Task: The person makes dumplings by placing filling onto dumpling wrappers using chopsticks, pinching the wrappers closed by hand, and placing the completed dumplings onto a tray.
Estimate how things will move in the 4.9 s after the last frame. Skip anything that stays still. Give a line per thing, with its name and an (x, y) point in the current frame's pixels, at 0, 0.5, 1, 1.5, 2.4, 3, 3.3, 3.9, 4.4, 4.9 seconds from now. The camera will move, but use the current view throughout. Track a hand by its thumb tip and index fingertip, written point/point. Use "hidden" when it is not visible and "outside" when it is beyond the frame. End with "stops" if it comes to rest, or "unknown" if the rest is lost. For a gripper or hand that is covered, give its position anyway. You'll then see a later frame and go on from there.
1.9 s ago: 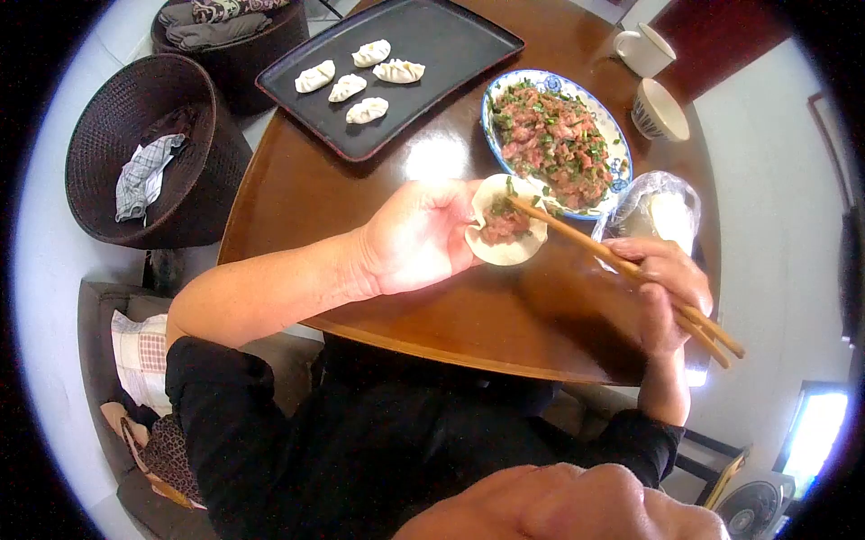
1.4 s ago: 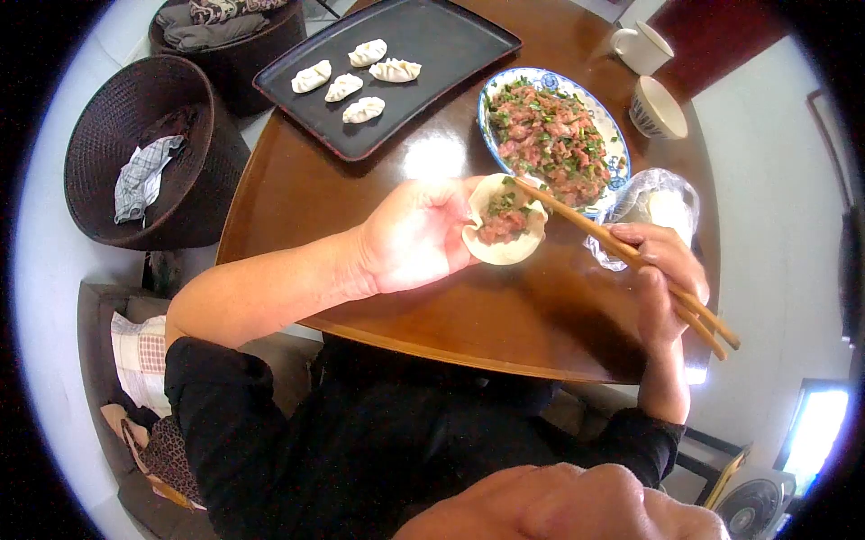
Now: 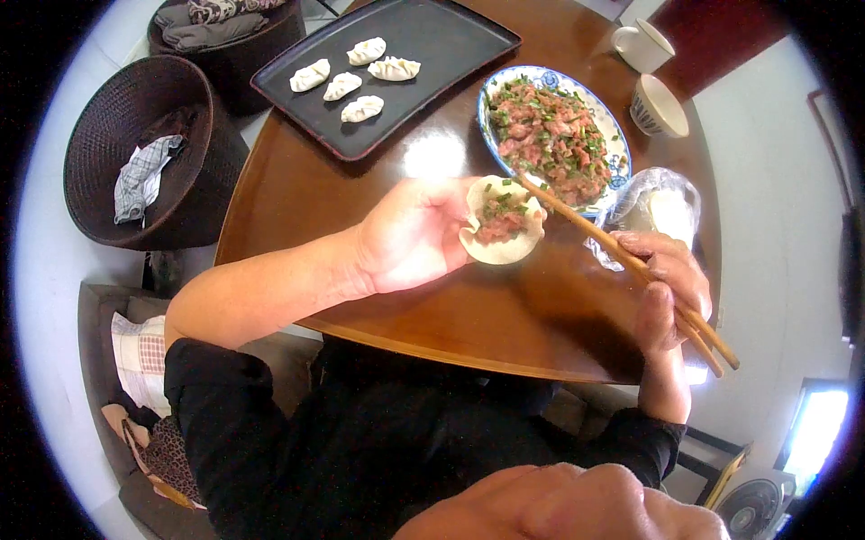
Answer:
wooden chopsticks: (627, 262) (622, 267) (611, 264) (641, 267) (637, 269) (673, 216) (667, 247) (675, 262) stops
dumpling wrapper with filling: (503, 220) (502, 223) (502, 221) (498, 211) (497, 215) (507, 219) (526, 263) (584, 348) (569, 370) (606, 305)
left hand: (470, 208)/(529, 194) (473, 217)/(531, 197) (471, 216)/(530, 197) (471, 204)/(525, 185) (468, 206)/(526, 187) (471, 212)/(544, 190) (490, 257)/(571, 221) (621, 362)/(633, 271) (672, 115)/(671, 109) (675, 96)/(657, 65)
right hand: (650, 291)/(645, 267) (649, 289)/(638, 270) (637, 286)/(629, 269) (670, 289)/(656, 263) (674, 290)/(658, 254) (644, 195)/(645, 184) (681, 272)/(684, 250) (652, 312)/(579, 285) (599, 345)/(535, 354) (671, 254)/(583, 262)

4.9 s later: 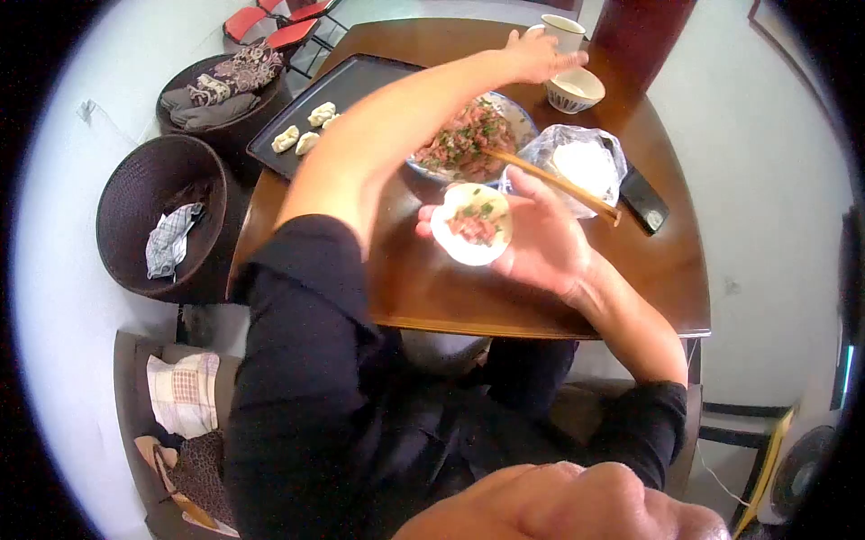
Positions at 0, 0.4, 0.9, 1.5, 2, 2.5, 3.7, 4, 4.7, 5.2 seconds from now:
dumpling wrapper with filling: (473, 224) (471, 211) (471, 210) (472, 216) (486, 212) (495, 197) (478, 193) (477, 202) (466, 210) (466, 195)
left hand: (571, 64)/(553, 46) (421, 214)/(458, 173) (413, 248)/(437, 203) (461, 191)/(495, 164) (586, 94)/(577, 79) (468, 228)/(502, 197) (462, 185)/(455, 181) (459, 196)/(456, 188) (453, 204)/(456, 174) (458, 204)/(451, 162)
right hand: (512, 164)/(443, 198) (513, 153)/(449, 168) (513, 152)/(453, 169) (513, 161)/(457, 178) (533, 156)/(458, 187) (546, 147)/(482, 147) (484, 203)/(458, 178) (485, 210)/(470, 171) (469, 216)/(458, 200) (498, 196)/(484, 184)

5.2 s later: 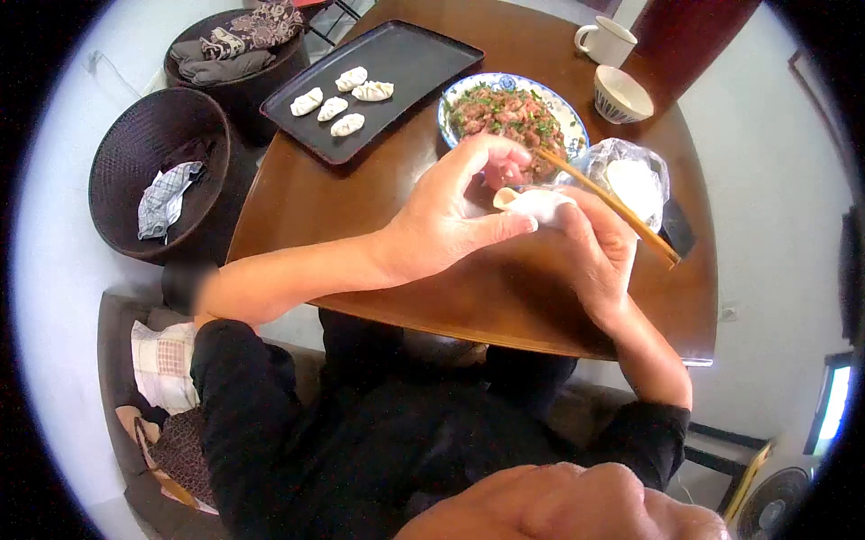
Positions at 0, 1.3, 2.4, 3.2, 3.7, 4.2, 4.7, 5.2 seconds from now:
dumpling wrapper with filling: (532, 205) (498, 155) (492, 170) (481, 178) (489, 188) (485, 189) (487, 189) (495, 188)
left hand: (526, 216)/(524, 166) (477, 131)/(486, 115) (485, 168)/(489, 161) (487, 182)/(492, 169) (486, 185)/(482, 173) (484, 180)/(484, 166) (483, 190)/(484, 173) (491, 191)/(494, 172)
right hand: (565, 213)/(549, 195) (507, 146)/(502, 140) (509, 183)/(533, 126) (510, 191)/(529, 135) (506, 193)/(535, 134) (508, 197)/(516, 160) (506, 201)/(526, 153) (519, 191)/(542, 147)

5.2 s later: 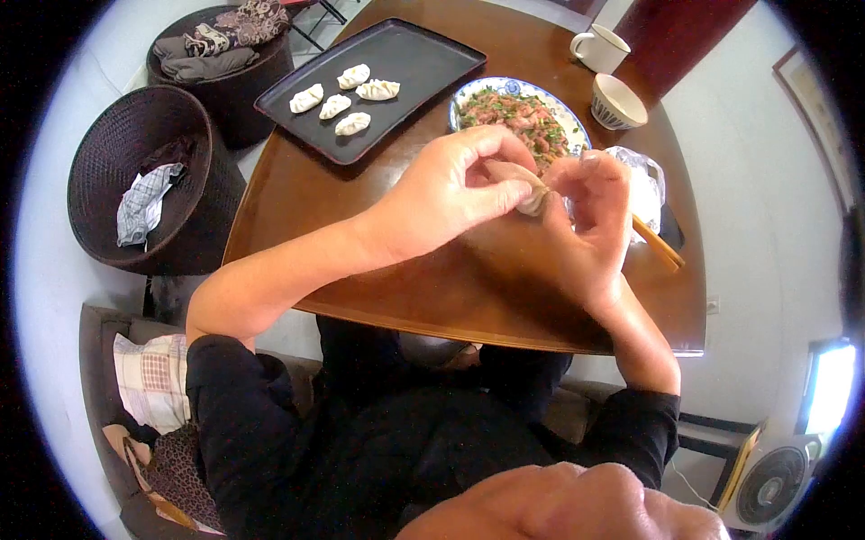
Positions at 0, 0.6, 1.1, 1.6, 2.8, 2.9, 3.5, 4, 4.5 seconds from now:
dumpling wrapper with filling: (528, 194) (529, 196) (528, 196) (532, 199) (521, 154) (525, 162) (527, 180) (519, 170) (402, 57)
left hand: (528, 198)/(529, 179) (526, 196)/(529, 181) (524, 185)/(523, 172) (528, 194)/(531, 183) (506, 145)/(514, 125) (508, 154)/(520, 135) (512, 176)/(526, 163) (518, 190)/(533, 159) (402, 66)/(401, 53)
right hand: (545, 198)/(575, 157) (541, 199)/(574, 164) (544, 203)/(578, 171) (548, 197)/(575, 163) (538, 187)/(533, 148) (532, 189)/(525, 158) (535, 186)/(527, 164) (534, 190)/(525, 166) (530, 227)/(516, 209)

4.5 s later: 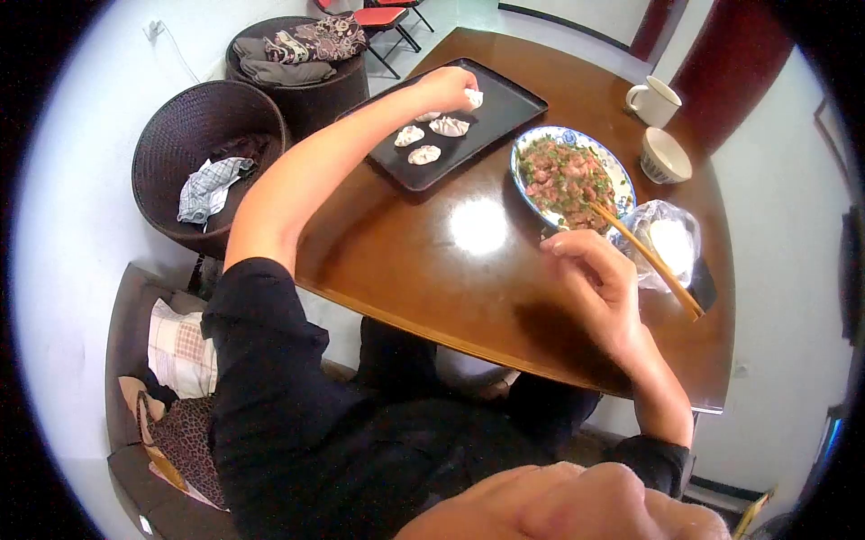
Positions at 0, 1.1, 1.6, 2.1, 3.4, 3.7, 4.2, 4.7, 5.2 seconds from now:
wooden chopsticks: (649, 256) (649, 256) (649, 256) (649, 256) (649, 256) (649, 256) (649, 256) (651, 235) (601, 280)
round dumpling wrapper: hidden hidden (676, 253) (674, 244) (704, 257) (705, 246) (632, 200) (517, 170) (521, 192)
left hand: (471, 107)/(472, 94) (594, 243)/(595, 241) (631, 227)/(648, 221) (657, 222)/(647, 210) (725, 237)/(721, 230) (716, 227)/(717, 210) (637, 201)/(642, 200) (508, 162)/(523, 154) (513, 180)/(530, 174)
right hand: (566, 266)/(555, 248) (590, 336)/(594, 345) (692, 240)/(688, 230) (694, 251)/(695, 239) (731, 245)/(715, 227) (719, 230)/(712, 221) (685, 195)/(683, 165) (652, 242)/(659, 214) (606, 280)/(588, 255)

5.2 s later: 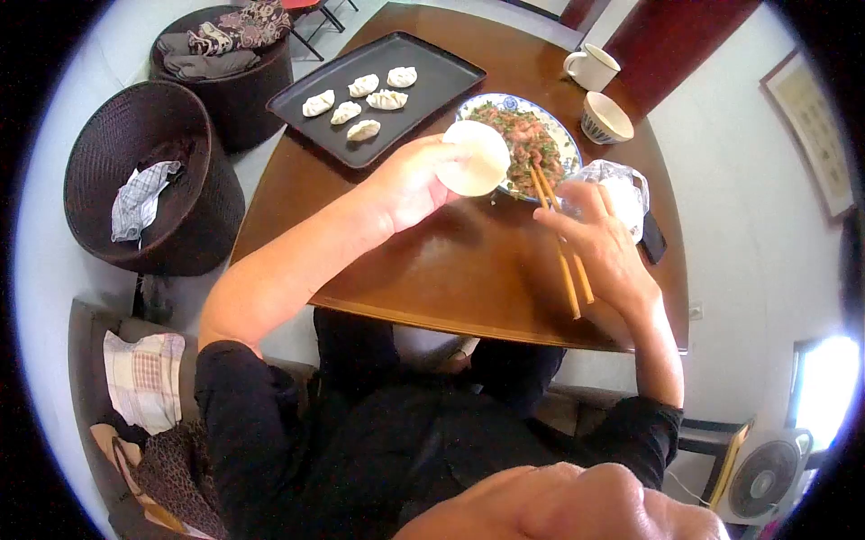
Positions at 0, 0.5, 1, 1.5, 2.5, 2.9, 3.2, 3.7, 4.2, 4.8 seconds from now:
wooden chopsticks: (561, 239) (647, 178) (602, 185) (599, 184) (589, 181) (572, 209) (588, 202) (584, 196) stops
round dumpling wrapper: (473, 158) (496, 222) (493, 214) (490, 209) (485, 202) (481, 199) (479, 201) (484, 203) (479, 197) (484, 205)
left hand: (466, 147)/(480, 140) (490, 214)/(507, 209) (480, 217)/(504, 198) (475, 212)/(501, 193) (471, 201)/(498, 186) (467, 200)/(495, 185) (465, 200)/(491, 184) (467, 203)/(492, 188) (463, 197)/(489, 182) (469, 205)/(498, 187)
right hand: (567, 238)/(548, 215) (638, 160)/(629, 148) (594, 173)/(585, 162) (579, 174)/(572, 170) (595, 170)/(584, 167) (563, 212)/(557, 205) (595, 201)/(588, 194) (578, 191)/(569, 184) (592, 194)/(579, 189) (592, 199)/(580, 189)

